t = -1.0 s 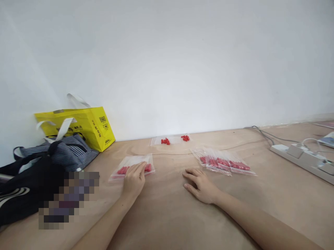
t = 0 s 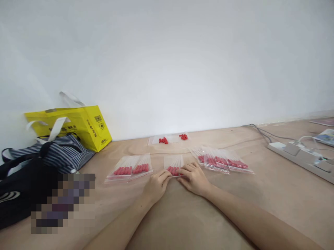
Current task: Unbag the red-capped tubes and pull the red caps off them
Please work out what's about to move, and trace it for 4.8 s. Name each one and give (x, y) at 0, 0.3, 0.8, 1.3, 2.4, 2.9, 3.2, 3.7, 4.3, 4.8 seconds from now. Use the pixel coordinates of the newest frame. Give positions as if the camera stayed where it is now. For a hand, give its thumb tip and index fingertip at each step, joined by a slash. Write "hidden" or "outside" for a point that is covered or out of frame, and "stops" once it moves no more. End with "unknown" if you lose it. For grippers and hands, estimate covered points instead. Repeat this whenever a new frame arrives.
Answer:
clear zip bag of red-capped tubes: (174, 166) (174, 166) (175, 165) (173, 166) (175, 165) (172, 170) (175, 170) (170, 170) (169, 172) (168, 179)
left hand: (170, 177)/(173, 179) (171, 180)/(167, 173) (170, 174)/(172, 178) (172, 177)/(177, 178) (171, 177)/(175, 180) (176, 190)/(174, 165) (171, 182)/(174, 173) (166, 174)/(170, 169) (169, 178)/(173, 175) (166, 184)/(170, 174)
right hand: (179, 178)/(176, 175) (180, 174)/(178, 176) (182, 175)/(177, 177) (179, 174)/(178, 178) (177, 176)/(176, 178) (183, 172)/(180, 176) (191, 169)/(186, 174) (183, 178)/(181, 174) (178, 178)/(173, 170) (174, 187)/(173, 178)

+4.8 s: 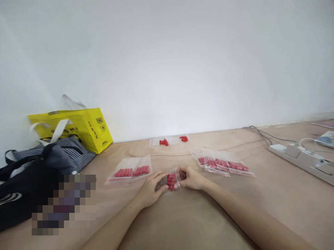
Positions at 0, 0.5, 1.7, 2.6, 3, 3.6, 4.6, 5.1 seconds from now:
bunch of red-capped tubes: hidden (172, 178) (191, 171) (169, 166) (165, 156) (190, 167) (189, 165) (188, 163)
left hand: (167, 186)/(170, 176) (167, 185)/(169, 174) (160, 184)/(162, 176) stops
right hand: (175, 190)/(173, 180) (177, 182)/(177, 182) (197, 176)/(196, 177) (164, 163)/(168, 162) (163, 159)/(160, 157) (195, 173)/(190, 171) (190, 171)/(186, 164) (186, 164)/(189, 163)

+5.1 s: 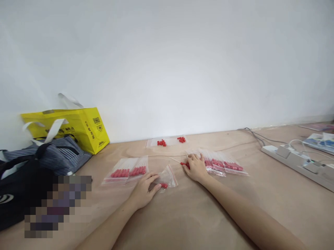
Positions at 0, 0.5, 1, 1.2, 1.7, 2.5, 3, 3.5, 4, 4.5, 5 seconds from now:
red-capped tube: (163, 185) (163, 185) (167, 183) (169, 183) (170, 183) (198, 160) (193, 165) stops
left hand: (160, 185)/(161, 178) (161, 184)/(162, 180) (165, 183)/(168, 179) (164, 183)/(168, 178) (164, 184)/(167, 176) (163, 184)/(165, 177) (164, 184)/(165, 178) (164, 185)/(166, 177) (164, 188)/(172, 180) (167, 191)/(171, 179) (161, 193)/(168, 181)
right hand: (184, 164)/(186, 163) (175, 180)/(174, 181) (170, 184)/(167, 184) (170, 189)/(168, 187) (169, 188)/(169, 187) (201, 160)/(200, 160) (187, 170)/(190, 165) (185, 169)/(184, 167) (190, 168)/(183, 166) (178, 189)/(177, 181) (180, 189)/(181, 189)

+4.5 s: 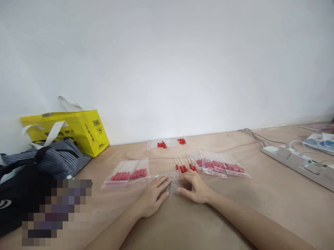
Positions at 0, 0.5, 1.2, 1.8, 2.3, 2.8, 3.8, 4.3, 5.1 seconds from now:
clear zip bag of red-capped tubes: (170, 183) (168, 183) (130, 168) (133, 171) stops
clear zip bag of red-capped tubes: (120, 174) (120, 174) (120, 174) (119, 176) (113, 173) (129, 175) (164, 177) stops
left hand: (168, 194)/(172, 181) (162, 196)/(169, 183) (127, 166)/(127, 170) (113, 175)/(111, 180) (105, 167)/(106, 167) unknown
right hand: (179, 192)/(178, 183) (181, 191)/(182, 192) (183, 190)/(180, 184) (184, 188)/(181, 184) (180, 188)/(177, 175) (182, 187)/(178, 177) (178, 182)/(178, 183) (175, 188)/(174, 188) (174, 187)/(174, 192)

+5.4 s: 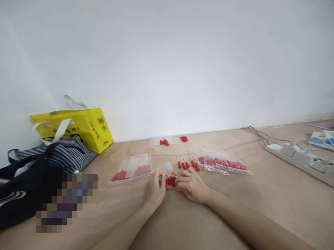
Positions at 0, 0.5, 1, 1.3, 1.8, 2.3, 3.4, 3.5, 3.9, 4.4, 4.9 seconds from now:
clear zip bag of red-capped tubes: (168, 175) (170, 178) (172, 183) (171, 184) stops
bunch of red-capped tubes: hidden hidden hidden hidden (177, 182) (180, 183) (202, 152) (201, 153) (192, 160) stops
left hand: (165, 176)/(167, 179) (170, 189)/(176, 180) (170, 189)/(174, 182) (170, 189)/(174, 181) (171, 189)/(172, 182) (171, 191)/(172, 184) (165, 189)/(166, 183) (165, 189)/(167, 182) (165, 190)/(168, 181) (166, 190)/(168, 181) (166, 192)/(168, 184)
right hand: (178, 187)/(178, 191) (183, 182)/(180, 179) (178, 193)/(179, 184) (178, 193)/(179, 186) (183, 190)/(179, 187) (185, 190)/(183, 186) (201, 152)/(203, 153) (199, 153)/(200, 154) (187, 161)/(188, 161) (185, 178)/(183, 181) (173, 188)/(178, 183)

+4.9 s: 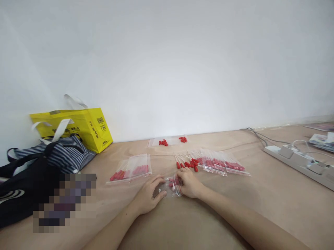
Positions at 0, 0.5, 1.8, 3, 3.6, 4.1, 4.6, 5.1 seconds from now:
clear zip bag of red-capped tubes: (169, 187) (171, 188) (167, 191) (134, 169) stops
clear zip bag of red-capped tubes: (119, 174) (119, 174) (119, 174) (120, 172) (152, 166) (168, 189) (167, 189) (170, 188)
bunch of red-capped tubes: (175, 182) (183, 180) (189, 163) hidden hidden hidden hidden hidden
bunch of red-capped tubes: hidden hidden hidden hidden hidden (157, 164) (162, 160) (168, 165)
left hand: (164, 192)/(167, 185) (165, 193)/(166, 183) (161, 184)/(160, 181) (122, 170)/(115, 167) (151, 164)/(148, 157) (159, 171)/(158, 176) (164, 161)/(163, 158) (164, 163)/(163, 163)
right hand: (171, 188)/(176, 184) (184, 186)/(182, 183) (186, 163)/(185, 163) (183, 170)/(182, 166) (185, 168)/(185, 169) (177, 189)/(179, 186) (176, 200)/(175, 200) (177, 186)/(185, 187)

